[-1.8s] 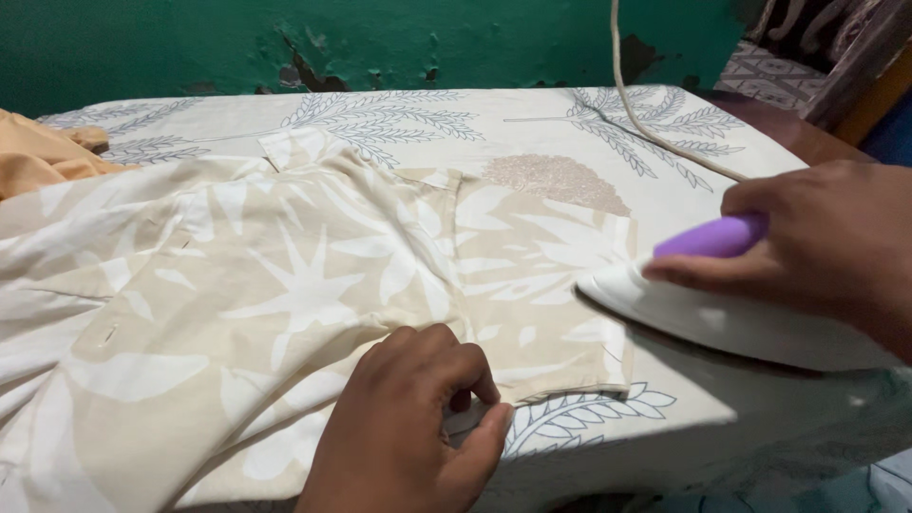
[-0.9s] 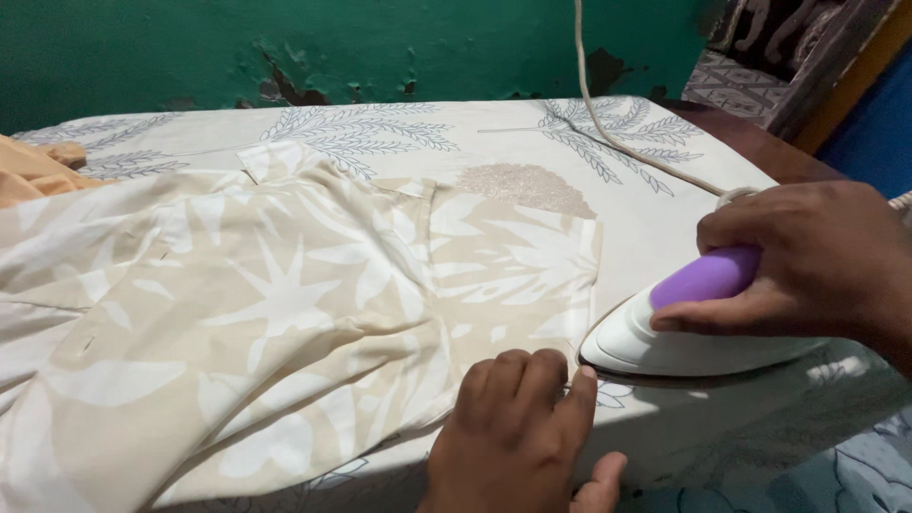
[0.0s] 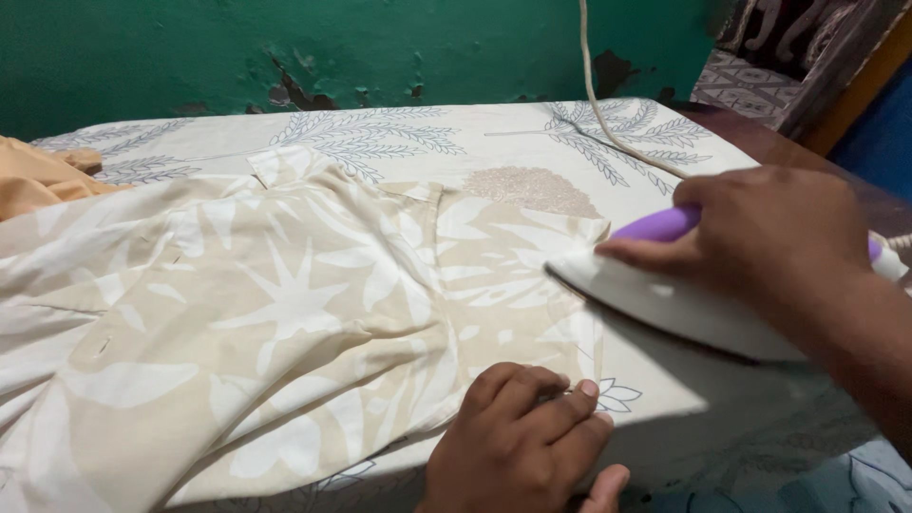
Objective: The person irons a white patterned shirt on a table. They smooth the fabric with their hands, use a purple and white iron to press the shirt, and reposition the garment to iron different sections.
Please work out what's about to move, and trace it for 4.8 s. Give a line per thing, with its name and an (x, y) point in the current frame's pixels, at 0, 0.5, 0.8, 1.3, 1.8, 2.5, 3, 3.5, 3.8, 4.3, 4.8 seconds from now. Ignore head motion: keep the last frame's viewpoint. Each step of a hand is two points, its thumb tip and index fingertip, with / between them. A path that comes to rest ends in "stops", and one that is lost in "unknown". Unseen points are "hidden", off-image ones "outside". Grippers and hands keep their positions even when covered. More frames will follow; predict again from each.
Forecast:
purple and white corded iron: (684, 285) (687, 280) (597, 275) (527, 282) (637, 255) (746, 263) (736, 214) (482, 279) (477, 302) (481, 268) (498, 250)
left hand: (613, 479)/(602, 422) (622, 493)/(589, 456) (607, 499)/(571, 467) (602, 499)/(562, 466) (624, 511)/(577, 469) (630, 437)/(565, 332) (703, 432)/(661, 335) (431, 157)/(444, 199) (517, 195)/(465, 242) (520, 164)/(475, 196) (536, 168)/(499, 206)
right hand: (621, 262)/(702, 246) (642, 258)/(711, 214) (548, 244)/(624, 209) (439, 246)/(537, 229) (557, 224)/(638, 206) (686, 215)/(756, 192) (733, 114)/(726, 150) (520, 155)/(505, 176) (540, 214)/(540, 202) (644, 325)/(614, 304) (703, 384)/(727, 387)

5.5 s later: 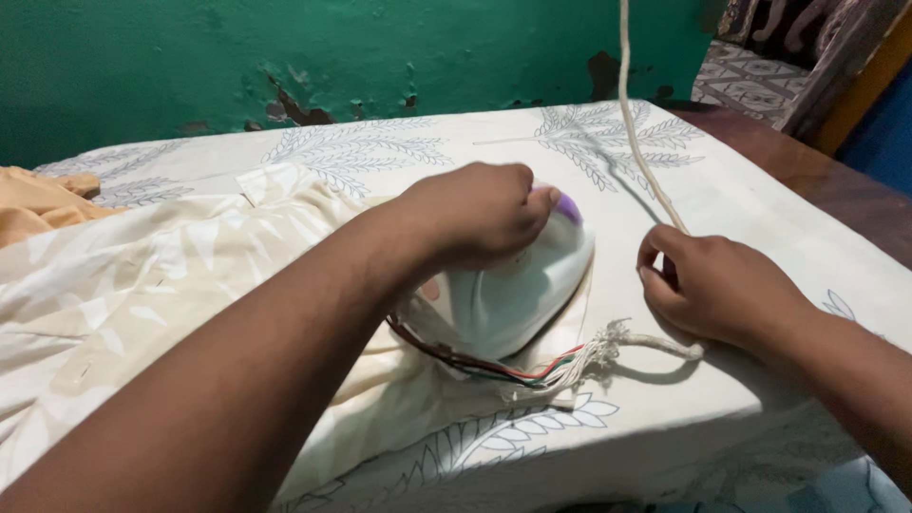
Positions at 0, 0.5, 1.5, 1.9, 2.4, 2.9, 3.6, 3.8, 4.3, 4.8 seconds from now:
purple and white corded iron: (499, 282) (542, 283) (518, 292) (510, 312) (519, 317) (553, 277) (527, 306) (546, 297) (583, 270) (543, 252)
left hand: (559, 194)/(526, 209) (586, 193)/(558, 200) (565, 200)/(534, 218) (556, 224)/(528, 241) (539, 252)/(530, 264) (571, 221)/(575, 227) (541, 249)/(536, 262) (561, 243)/(562, 246) (493, 180)/(499, 204) (456, 441)/(467, 399)
right hand: (647, 280)/(652, 271) (675, 280)/(678, 270) (645, 276)/(651, 274) (658, 304)/(660, 304) (690, 371)/(765, 390) (734, 346)/(799, 382) (724, 332)/(773, 380) (700, 323)/(728, 365) (558, 207)/(598, 185) (535, 224)/(529, 195)

